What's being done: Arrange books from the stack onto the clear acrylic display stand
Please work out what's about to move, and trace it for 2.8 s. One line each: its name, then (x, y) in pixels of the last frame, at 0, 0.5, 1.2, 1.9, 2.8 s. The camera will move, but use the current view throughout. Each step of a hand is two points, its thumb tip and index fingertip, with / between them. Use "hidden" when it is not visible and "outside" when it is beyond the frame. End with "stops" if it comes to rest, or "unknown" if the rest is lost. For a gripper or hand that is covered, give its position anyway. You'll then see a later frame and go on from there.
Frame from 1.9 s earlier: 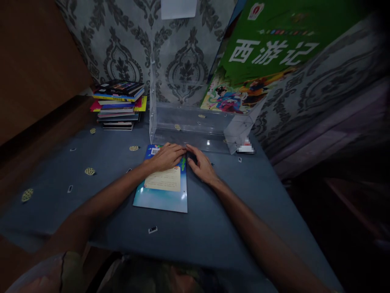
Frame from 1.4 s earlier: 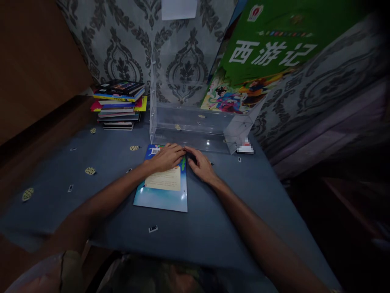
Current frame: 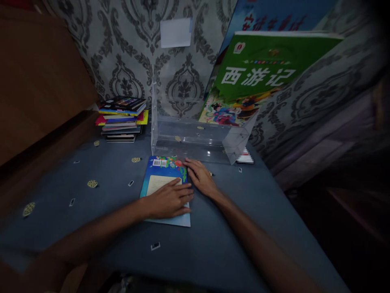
left hand: (191, 212)/(195, 199) (191, 222)/(200, 215) (157, 157)/(164, 160) (164, 170)/(169, 167) (169, 183)/(173, 168)
right hand: (188, 170)/(180, 163) (183, 173)/(179, 163) (136, 220)/(131, 201) (143, 241)/(138, 213) (155, 245)/(151, 214)

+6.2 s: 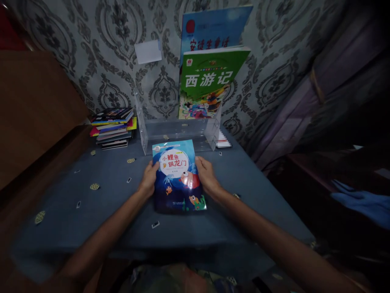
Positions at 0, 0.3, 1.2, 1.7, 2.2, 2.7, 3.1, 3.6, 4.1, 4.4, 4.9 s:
right hand: (194, 157)/(192, 165) (193, 170)/(187, 166) (191, 172)/(185, 170) (190, 166)/(182, 163) (191, 162)/(184, 158) (188, 164)/(183, 158) (188, 163)/(183, 157) (186, 165)/(183, 158) (187, 166)/(183, 160) (188, 167)/(184, 161) (175, 170)/(168, 167)

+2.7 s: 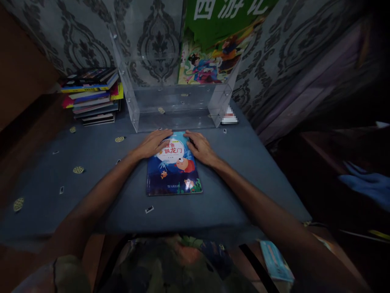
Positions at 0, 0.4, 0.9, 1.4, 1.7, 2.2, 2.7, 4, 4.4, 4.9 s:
blue picture book with a carp cover: (172, 161) (173, 160) (170, 160) (170, 156) (170, 156) (169, 155) (171, 153) (169, 155) stops
left hand: (170, 142)/(174, 134) (190, 180)/(196, 166) (193, 196)/(208, 193) (190, 187)/(206, 185) (189, 186)/(205, 186) (192, 187)/(205, 183) (192, 186)/(205, 184) (156, 141)/(160, 135) (156, 141)/(160, 135) (173, 145)/(178, 141)
right hand: (187, 143)/(181, 136) (187, 142)/(181, 135) (184, 144)/(181, 136) (185, 145)/(181, 138) (186, 146)/(181, 139) (171, 151)/(163, 147) (160, 146)/(154, 135) (151, 171)/(147, 156) (161, 183)/(155, 169) (176, 180)/(168, 166)

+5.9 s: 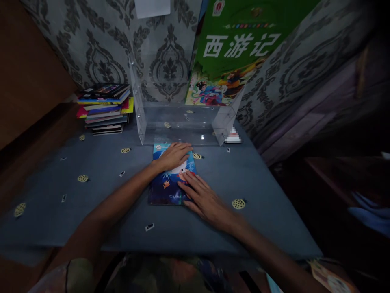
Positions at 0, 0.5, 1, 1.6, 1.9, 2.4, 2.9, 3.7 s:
blue picture book with a carp cover: (173, 172) (175, 172) (157, 179) (155, 176) (156, 177) (156, 177) (158, 183) (160, 180)
left hand: (189, 155)/(193, 150) (177, 155)/(181, 150) (181, 165)/(179, 162) (185, 172)/(181, 169) (185, 170)/(181, 169) (186, 173)/(181, 168) (185, 172)/(179, 164) (172, 223)/(179, 194)
right hand: (183, 200)/(175, 182) (190, 179)/(186, 167) (179, 200)/(171, 192) (202, 154)/(198, 152) (203, 155)/(198, 152) (194, 163)/(187, 158) (187, 166)/(178, 157) (177, 169)/(175, 158)

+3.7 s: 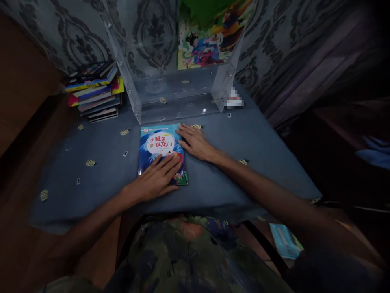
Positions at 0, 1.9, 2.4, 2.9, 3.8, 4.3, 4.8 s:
blue picture book with a carp cover: (162, 153) (163, 158) (166, 160) (182, 133) (197, 102) outside outside
left hand: (179, 188)/(182, 163) (151, 145)/(147, 134) (143, 136)/(146, 137) (151, 109)/(154, 103) (169, 109)/(161, 82) outside outside
right hand: (178, 142)/(175, 132) (168, 158)/(173, 141) (171, 158)/(175, 142) (204, 115)/(201, 102) (220, 107)/(217, 96) outside outside

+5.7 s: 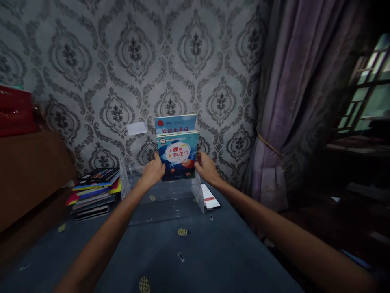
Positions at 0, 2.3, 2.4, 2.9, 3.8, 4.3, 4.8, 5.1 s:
black book with a colorful cover picture: (96, 178) (96, 178) (96, 178) (97, 178) (93, 181) (92, 182) (87, 196) (86, 211)
left hand: (163, 164)/(158, 159) (93, 179)/(105, 174) (101, 173)/(108, 170) (111, 177)/(107, 177) (93, 193)/(99, 183) (96, 193)/(101, 182) (81, 221)/(96, 199) (78, 237)/(97, 213)
right hand: (196, 162)/(193, 154) (142, 262)/(132, 264) (143, 261)/(133, 264) (143, 261)/(134, 266) (142, 262)/(133, 268) stops

